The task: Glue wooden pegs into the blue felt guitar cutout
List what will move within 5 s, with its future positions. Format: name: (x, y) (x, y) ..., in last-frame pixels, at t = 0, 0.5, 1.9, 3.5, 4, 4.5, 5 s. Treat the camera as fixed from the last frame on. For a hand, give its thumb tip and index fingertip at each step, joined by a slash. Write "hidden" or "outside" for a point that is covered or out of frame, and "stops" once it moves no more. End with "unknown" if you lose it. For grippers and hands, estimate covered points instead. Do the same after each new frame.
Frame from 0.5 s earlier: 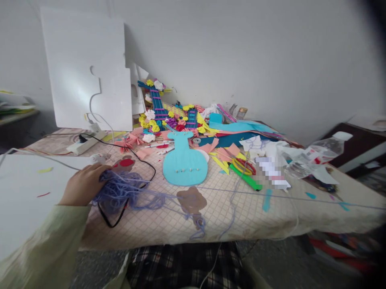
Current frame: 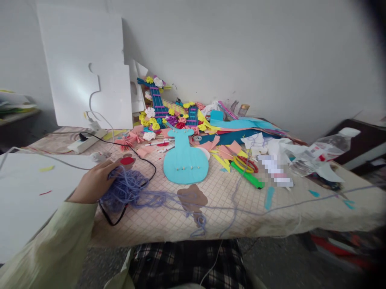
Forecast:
tangled purple yarn bundle: (125, 189) (126, 188) (130, 190) (128, 190) (128, 187) (138, 188) (148, 190)
left hand: (120, 170)/(122, 166) (122, 172)/(125, 169) (125, 176)/(131, 171) (122, 181)/(124, 175) (119, 179)/(127, 170) unknown

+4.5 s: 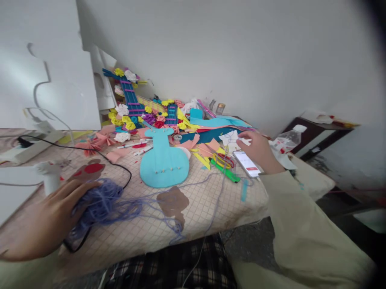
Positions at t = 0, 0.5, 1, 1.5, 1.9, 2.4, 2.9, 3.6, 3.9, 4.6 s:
tangled purple yarn bundle: (105, 204) (118, 203) (116, 206) (120, 200) (130, 200) (124, 206) (132, 220) (149, 224) (156, 220) (139, 216)
right hand: (237, 143)/(236, 139) (132, 217)/(132, 201) (159, 169)/(162, 180) (202, 142)/(206, 154) (212, 146)/(215, 155) (192, 155)/(191, 167) (188, 163)/(186, 173) (160, 217)/(161, 206) (170, 212)/(170, 204) (188, 201)/(200, 215)

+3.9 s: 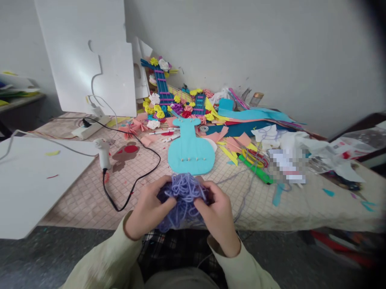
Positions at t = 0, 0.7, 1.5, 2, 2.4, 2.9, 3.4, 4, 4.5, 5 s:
tangled purple yarn bundle: (183, 201) (169, 194) (147, 181) (150, 184) (164, 169) (152, 168) (156, 180) (159, 183) (161, 179) (156, 173)
left hand: (173, 194)/(177, 186) (153, 187)/(161, 178) (131, 168)/(136, 163) unknown
right hand: (196, 197)/(197, 189) (217, 190)/(228, 206) (258, 182)/(264, 204) (248, 186)/(247, 199) (248, 188)/(246, 200) (241, 197)/(239, 211) (239, 194)/(237, 203) (298, 201)/(290, 211) (277, 173)/(268, 175) (276, 180)/(269, 187)

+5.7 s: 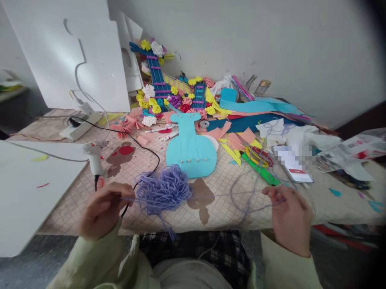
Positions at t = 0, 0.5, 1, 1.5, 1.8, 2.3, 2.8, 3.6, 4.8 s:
tangled purple yarn bundle: (163, 189) (171, 188) (171, 191) (170, 199) (172, 202) (178, 199) (167, 196) (171, 199) (174, 202)
left hand: (111, 199)/(128, 195) (176, 201)/(181, 180) (158, 177)/(161, 174) (137, 174)/(137, 172) (165, 197)/(163, 184) (168, 196)/(171, 188) (147, 185)/(155, 177) (163, 190)/(171, 186) (164, 184)/(167, 185)
right hand: (282, 189)/(279, 200) (199, 207)/(199, 201) (200, 203)/(198, 206) (195, 199)/(192, 206) (188, 199)/(185, 209) (194, 203)/(196, 216) (201, 216)/(203, 229) (182, 198)/(179, 191) (187, 191)/(181, 189)

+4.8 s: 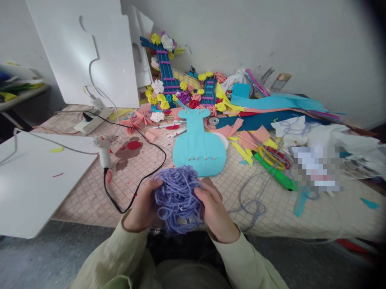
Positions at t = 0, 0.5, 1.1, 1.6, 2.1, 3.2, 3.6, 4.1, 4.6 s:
tangled purple yarn bundle: (179, 200) (178, 205) (175, 201) (181, 205) (182, 211) (182, 218) (188, 213) (185, 224) (186, 206)
left hand: (170, 180)/(173, 182) (173, 182)/(181, 179) (167, 175)/(169, 174) (179, 190)/(174, 175) (176, 186)/(176, 179) (179, 185)/(183, 183) (190, 199)/(189, 179) (184, 192)/(184, 195) (173, 186)/(177, 172)
right hand: (193, 189)/(187, 187) (190, 191)/(189, 199) (185, 203)/(187, 200) (203, 207)/(199, 216) (192, 214)/(190, 221) (192, 204)/(189, 202) (195, 206)/(191, 205) (198, 214)/(192, 215) (197, 197)/(193, 198)

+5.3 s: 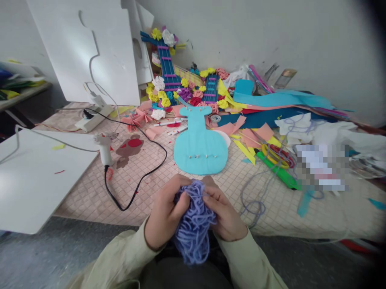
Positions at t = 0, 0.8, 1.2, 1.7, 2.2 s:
tangled purple yarn bundle: (194, 222) (176, 242) (185, 237) (189, 210) (186, 216)
left hand: (188, 191)/(194, 194) (186, 194)/(191, 198) (194, 210)/(192, 204) (184, 189)/(189, 180) (185, 196)/(198, 195)
right hand: (200, 196)/(195, 204) (212, 194)/(213, 194) (227, 180)/(230, 180) (231, 229)/(250, 259) (267, 207)/(286, 225)

